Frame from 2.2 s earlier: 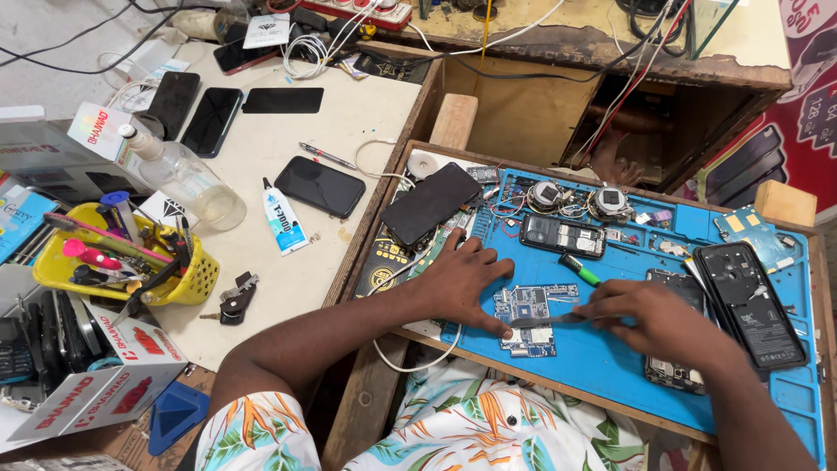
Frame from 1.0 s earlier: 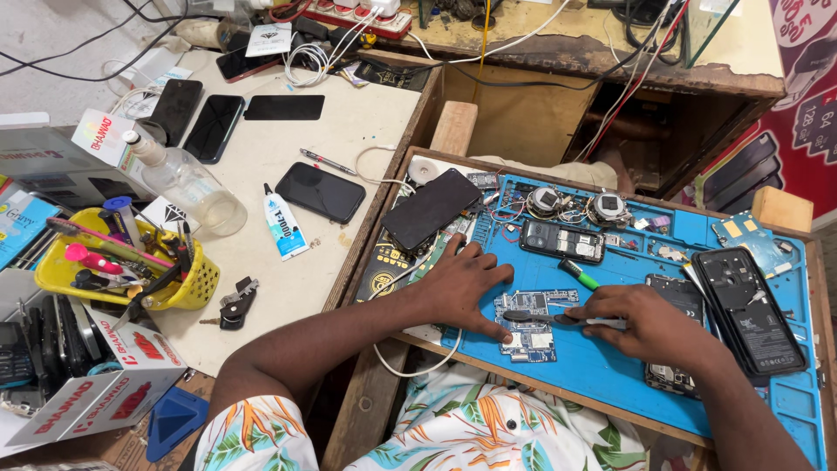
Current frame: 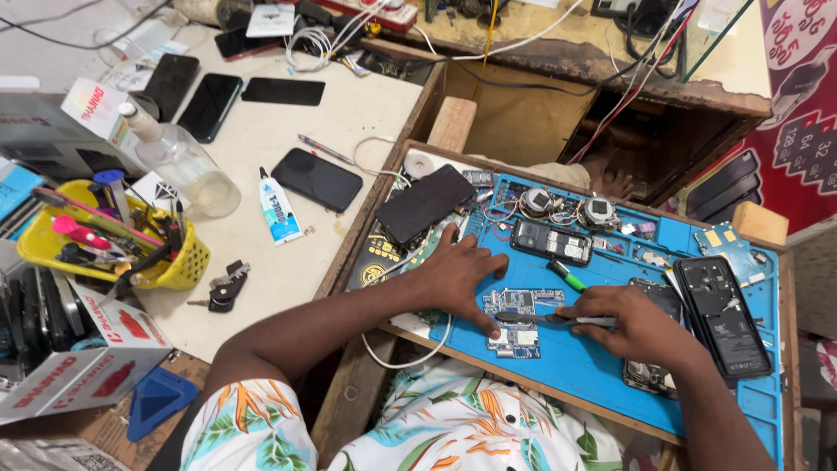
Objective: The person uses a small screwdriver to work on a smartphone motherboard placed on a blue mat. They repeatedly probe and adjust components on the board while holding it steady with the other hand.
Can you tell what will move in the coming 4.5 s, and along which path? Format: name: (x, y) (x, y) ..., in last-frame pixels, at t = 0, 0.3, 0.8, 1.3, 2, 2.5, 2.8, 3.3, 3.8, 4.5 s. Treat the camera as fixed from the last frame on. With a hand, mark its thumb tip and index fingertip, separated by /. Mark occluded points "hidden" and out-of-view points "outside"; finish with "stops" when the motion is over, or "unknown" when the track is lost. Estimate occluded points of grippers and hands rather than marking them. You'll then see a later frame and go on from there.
small grey cleaning brush: (555, 319) (553, 317) (568, 331) (555, 323) (546, 331) (558, 324) (561, 339) (566, 320) (557, 319) (558, 321)
right hand: (575, 335)/(556, 314) (573, 333)/(553, 312) (591, 341)/(565, 320) (580, 338)/(559, 316) (571, 345)/(550, 323) (577, 343)/(554, 321) (580, 354)/(558, 333) (582, 336)/(564, 317) stops

